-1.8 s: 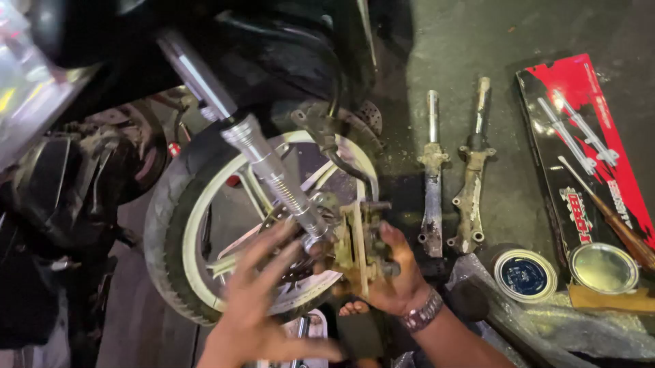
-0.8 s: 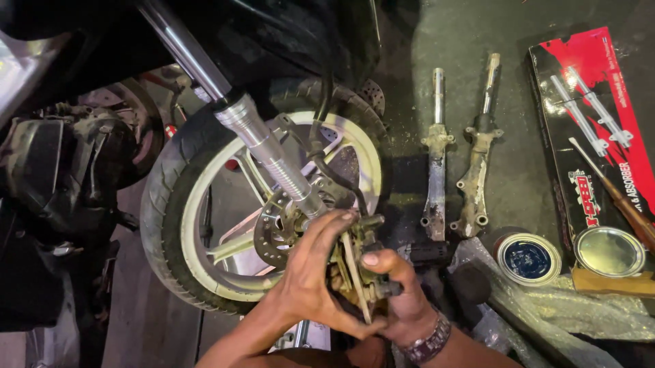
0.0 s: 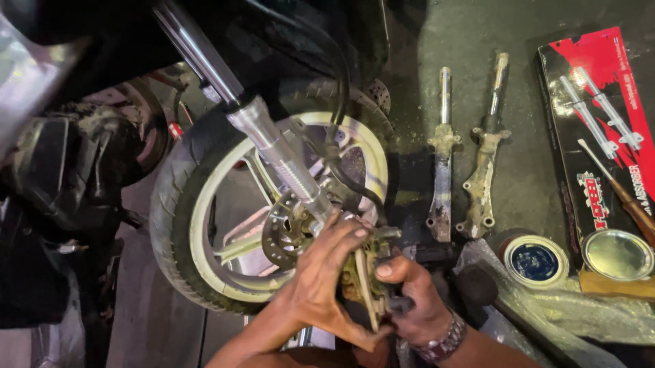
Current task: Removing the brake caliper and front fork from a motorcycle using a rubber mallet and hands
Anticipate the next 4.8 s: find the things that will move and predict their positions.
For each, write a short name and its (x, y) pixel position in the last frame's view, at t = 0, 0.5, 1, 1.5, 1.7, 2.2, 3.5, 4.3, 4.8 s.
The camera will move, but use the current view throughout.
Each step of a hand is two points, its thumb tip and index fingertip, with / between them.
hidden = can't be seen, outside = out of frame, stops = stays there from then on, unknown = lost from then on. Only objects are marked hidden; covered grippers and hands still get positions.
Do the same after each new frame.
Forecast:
dirty metal brake caliper: (370, 271) (382, 245) (407, 247) (406, 242) (403, 252) (401, 227) (417, 234) (415, 225) (420, 213)
black rubber mallet: (478, 288) (478, 288) (478, 288) (491, 289) (481, 283) (487, 284) (523, 232) (623, 287) (570, 272)
left hand: (389, 335)/(363, 237) (348, 255)/(353, 203) (393, 269)/(410, 232) (391, 277)/(411, 206) (348, 221)/(406, 220) (357, 199)/(361, 179) (360, 202)/(384, 184) (350, 191)/(394, 177) (362, 183)/(386, 167)
right hand: (381, 269)/(351, 254) (401, 225)/(371, 220) (421, 211)/(386, 247) (515, 322)/(529, 333) (510, 333)/(521, 313) (514, 320)/(521, 315) (525, 300)/(522, 307) (587, 340)/(569, 332) (567, 328)/(565, 327)

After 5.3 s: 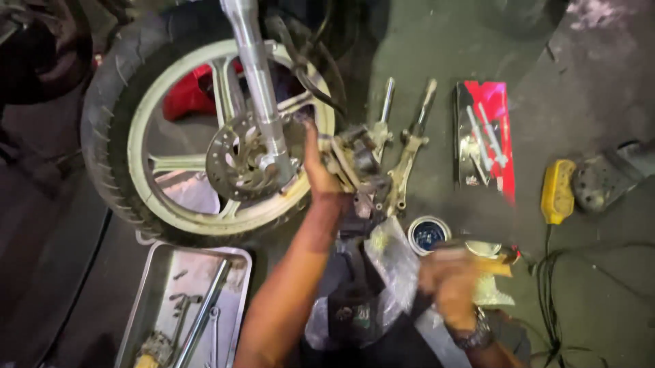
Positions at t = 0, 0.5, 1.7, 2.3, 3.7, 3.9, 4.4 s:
dirty metal brake caliper: (354, 164) (343, 160) (344, 176) (351, 177) (350, 175) (345, 181) (345, 178)
black rubber mallet: (473, 220) (441, 214) (507, 163) (505, 170) (397, 223) (434, 265) (413, 288)
left hand: (307, 119)/(328, 108) (306, 116)/(338, 131) (308, 128)/(337, 139) (320, 124)/(364, 138) (322, 116)/(359, 140) (315, 119)/(353, 143) (315, 124)/(357, 150)
right hand: (449, 252)/(439, 255) (425, 254)/(423, 260) (436, 242)/(431, 231) (471, 221)/(447, 226) (401, 258)/(404, 262) (430, 299)/(436, 281) (419, 322)/(435, 317)

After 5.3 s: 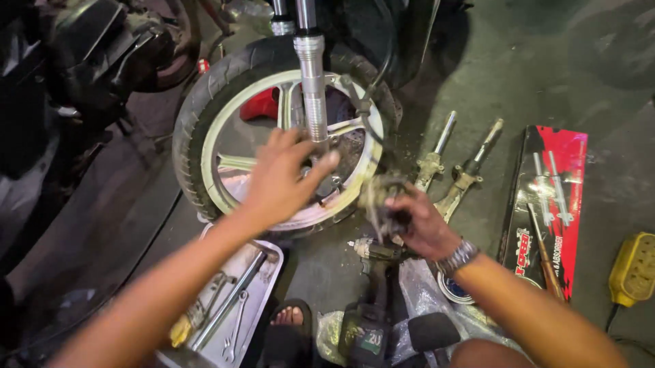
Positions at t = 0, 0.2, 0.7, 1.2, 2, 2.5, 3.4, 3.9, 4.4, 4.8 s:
dirty metal brake caliper: (387, 208) (398, 171) (371, 149) (367, 150) (373, 183) (371, 188) (373, 161) (367, 159) (355, 146) (354, 146)
motorcycle front wheel with white rim and silver fork: (287, 141) (287, 141) (287, 141) (287, 141) (287, 141) (287, 141) (287, 141) (274, 156) (265, 153) (263, 153)
left hand: (332, 161)/(318, 167) (276, 217)/(256, 206) (281, 201)/(267, 187) (312, 187)/(323, 172) (354, 200)/(365, 158) (358, 202)/(361, 163) (267, 183)/(249, 156) (198, 188)/(164, 159) (200, 193)/(164, 162) (185, 185)/(169, 160)
right hand: (385, 201)/(374, 181) (407, 159)/(381, 153) (385, 143)/(365, 133) (380, 142)/(367, 133) (398, 163)/(379, 175) (394, 169)/(377, 178) (389, 149)/(368, 144) (377, 162)/(382, 147) (356, 145)/(368, 136) (352, 146)/(368, 139)

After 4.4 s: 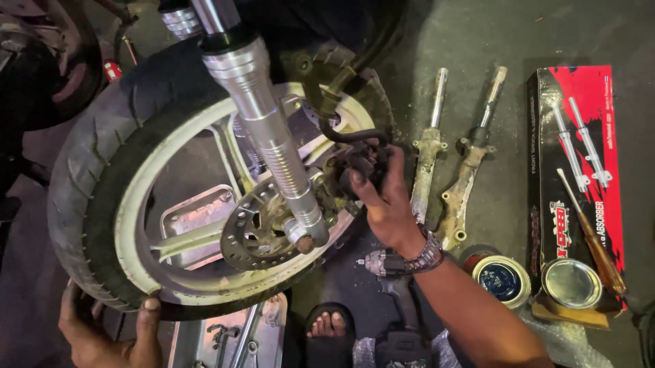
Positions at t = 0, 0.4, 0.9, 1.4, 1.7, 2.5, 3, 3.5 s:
motorcycle front wheel with white rim and silver fork: (227, 186) (227, 186) (227, 182) (222, 187) (218, 189) (213, 189) (224, 182) (222, 181)
left hand: (150, 299)/(75, 280) (121, 302)/(86, 262) (103, 289)/(97, 236) (109, 280)/(94, 237) (117, 279)/(103, 243) (109, 268)/(92, 228) (102, 259)/(91, 224) (104, 258)/(89, 217)
right hand: (356, 173)/(366, 149) (351, 175)/(367, 154) (340, 191)/(346, 141) (335, 176)/(336, 145) (335, 170)/(337, 151) (337, 171)/(339, 146) (334, 184)/(334, 151) (328, 185)/(329, 148)

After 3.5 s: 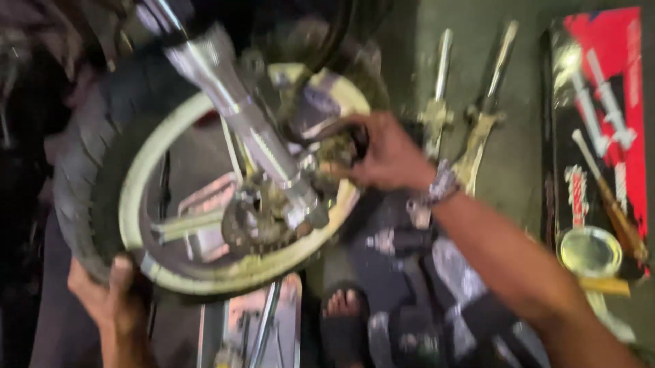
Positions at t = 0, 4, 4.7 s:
dirty metal brake caliper: (336, 155) (343, 111) hidden
motorcycle front wheel with white rim and silver fork: (225, 176) (240, 197) (188, 249)
left hand: (121, 256)/(105, 220) (207, 347)/(152, 292) outside/(203, 294)
right hand: (323, 172)/(322, 135) (334, 140)/(336, 93) (372, 106)/(364, 112)

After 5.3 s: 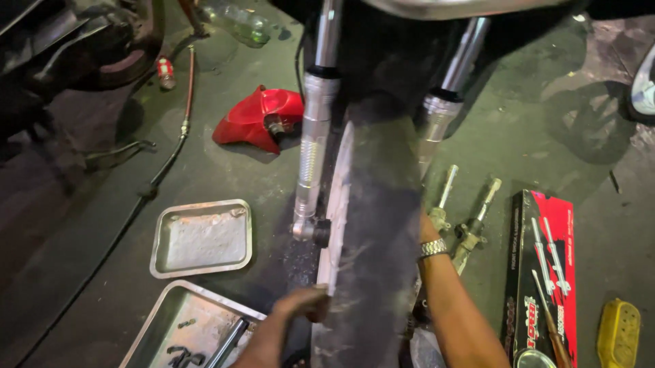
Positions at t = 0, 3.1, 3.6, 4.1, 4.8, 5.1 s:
dirty metal brake caliper: hidden (389, 240) (398, 231) (390, 238) stops
motorcycle front wheel with white rim and silver fork: (370, 230) hidden hidden (229, 230) (274, 211) (271, 203)
right hand: (390, 203)/(388, 197) (394, 267)/(385, 222) (405, 257)/(400, 212) (393, 256)/(401, 205) (393, 254)/(407, 222) (390, 244)/(403, 216)

